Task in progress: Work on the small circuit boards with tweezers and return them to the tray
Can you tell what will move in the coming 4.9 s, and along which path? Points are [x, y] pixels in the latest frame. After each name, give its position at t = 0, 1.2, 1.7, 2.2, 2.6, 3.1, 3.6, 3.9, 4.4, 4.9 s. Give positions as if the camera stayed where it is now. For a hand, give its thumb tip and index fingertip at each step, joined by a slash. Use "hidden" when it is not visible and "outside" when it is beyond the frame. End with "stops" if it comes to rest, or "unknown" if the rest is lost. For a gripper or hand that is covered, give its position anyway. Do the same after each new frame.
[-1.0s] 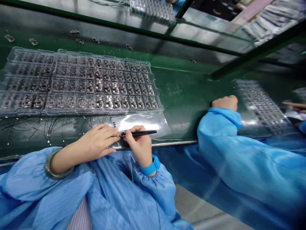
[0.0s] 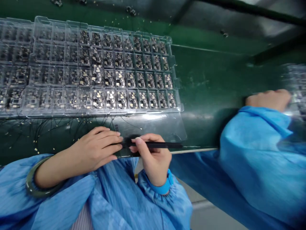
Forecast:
black tweezers: [155, 145] hidden hidden [161, 145] [137, 138] [134, 129] [133, 127] [136, 132] [141, 126] [142, 124]
small circuit board: hidden [19, 61] [19, 54] [49, 86] [112, 134] [113, 125] [113, 122] [110, 127] [107, 133] [108, 135]
left hand: [116, 155]/[123, 147] [24, 59]/[21, 57] [29, 62]/[25, 53] [53, 95]/[36, 58] [101, 136]/[108, 123] [99, 127]/[103, 129] [100, 125]/[102, 128] [97, 124]/[97, 131] [97, 128]/[96, 134] [98, 129]/[96, 135]

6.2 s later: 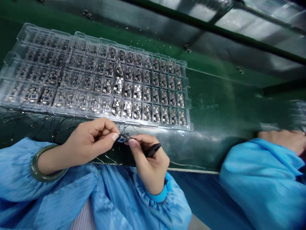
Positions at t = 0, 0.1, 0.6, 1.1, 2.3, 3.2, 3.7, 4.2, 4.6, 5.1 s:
black tweezers: [149, 151] [150, 153] [146, 157] [141, 185] [112, 122] hidden [201, 210] [194, 192] [144, 157] [167, 158]
small circuit board: [124, 139] [124, 138] [123, 137] [124, 143] [104, 107] stops
small circuit board: hidden hidden hidden hidden hidden [41, 101] [36, 98] [39, 97] [41, 99] [143, 147]
left hand: [115, 135]/[115, 139] [116, 136]/[115, 140] [115, 135]/[120, 131] [115, 140]/[123, 138] [78, 104]/[81, 95] [41, 97]/[40, 96] [38, 96]/[38, 93] [39, 98]/[40, 90] [47, 105]/[40, 87] [138, 149]/[140, 139]
right hand: [133, 141]/[134, 138] [129, 141]/[131, 140] [128, 143]/[129, 142] [129, 154]/[127, 150] [131, 112]/[120, 104] unknown

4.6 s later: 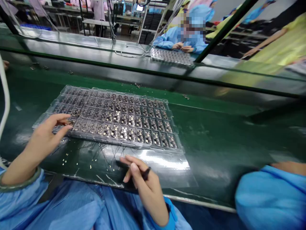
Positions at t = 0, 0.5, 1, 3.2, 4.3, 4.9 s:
black tweezers: [136, 170] [157, 174] [155, 169] [182, 171] [154, 175] [154, 175]
small circuit board: [68, 123] [137, 164] [135, 159] [125, 171] [123, 189] [122, 189]
left hand: [71, 127]/[70, 116] [131, 163]/[133, 156] [130, 154]/[130, 158] [119, 161]/[113, 170] [120, 181]/[119, 186] [119, 181]/[121, 185]
right hand: [131, 165]/[124, 156] [143, 158]/[141, 161] [140, 155]/[138, 157] [169, 159]/[165, 154] [139, 171]/[138, 169] [137, 171]/[138, 166]

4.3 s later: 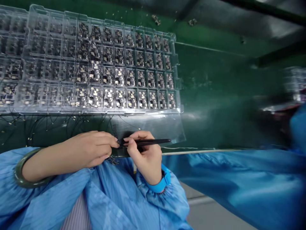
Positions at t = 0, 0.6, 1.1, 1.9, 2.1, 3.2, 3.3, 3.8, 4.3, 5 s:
black tweezers: [147, 142] [147, 141] [146, 139] [147, 141] [148, 141] [149, 142] [147, 142] [146, 141] [162, 159] [134, 159]
small circuit board: [113, 158] [112, 159] [112, 158] [112, 159] [112, 158] [113, 153] [113, 153] [113, 151] [115, 151] [111, 142]
left hand: [109, 154]/[109, 156] [108, 153]/[111, 154] [108, 153]/[112, 154] [108, 153]/[110, 156] [108, 153]/[110, 157] [106, 146]/[107, 151] [105, 146]/[106, 150] [106, 145]/[106, 149] [106, 143]/[107, 149] [103, 137]/[102, 138]
right hand: [130, 139]/[129, 137] [128, 140]/[129, 135] [128, 139]/[129, 132] [129, 139]/[129, 133] [129, 138]/[130, 132] [126, 139]/[131, 133] [124, 138]/[129, 131] [123, 138]/[126, 129] [136, 146]/[135, 143] [115, 143]/[112, 144]

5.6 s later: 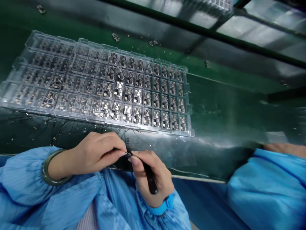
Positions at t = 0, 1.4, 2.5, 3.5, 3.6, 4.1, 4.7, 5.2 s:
black tweezers: [149, 176] [98, 66] [217, 92] [161, 164] [160, 163] [162, 163] stops
small circuit board: [128, 155] [93, 58] [102, 57] stops
left hand: [120, 151]/[124, 153] [115, 138]/[120, 141] [132, 179]/[145, 165] [119, 166]/[131, 163] stops
right hand: [132, 158]/[129, 155] [100, 71]/[98, 58] [236, 73]/[159, 88] [142, 156]/[145, 156] [143, 156]/[145, 156] [143, 155]/[146, 154] stops

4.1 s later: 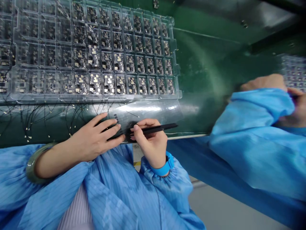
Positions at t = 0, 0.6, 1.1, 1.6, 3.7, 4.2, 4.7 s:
black tweezers: [153, 129] [153, 129] [154, 129] [158, 130] [158, 126] stops
right hand: [134, 126]/[136, 124] [133, 125]/[135, 124] [133, 125]/[136, 123] [136, 125]/[140, 124] [141, 118]/[141, 118] stops

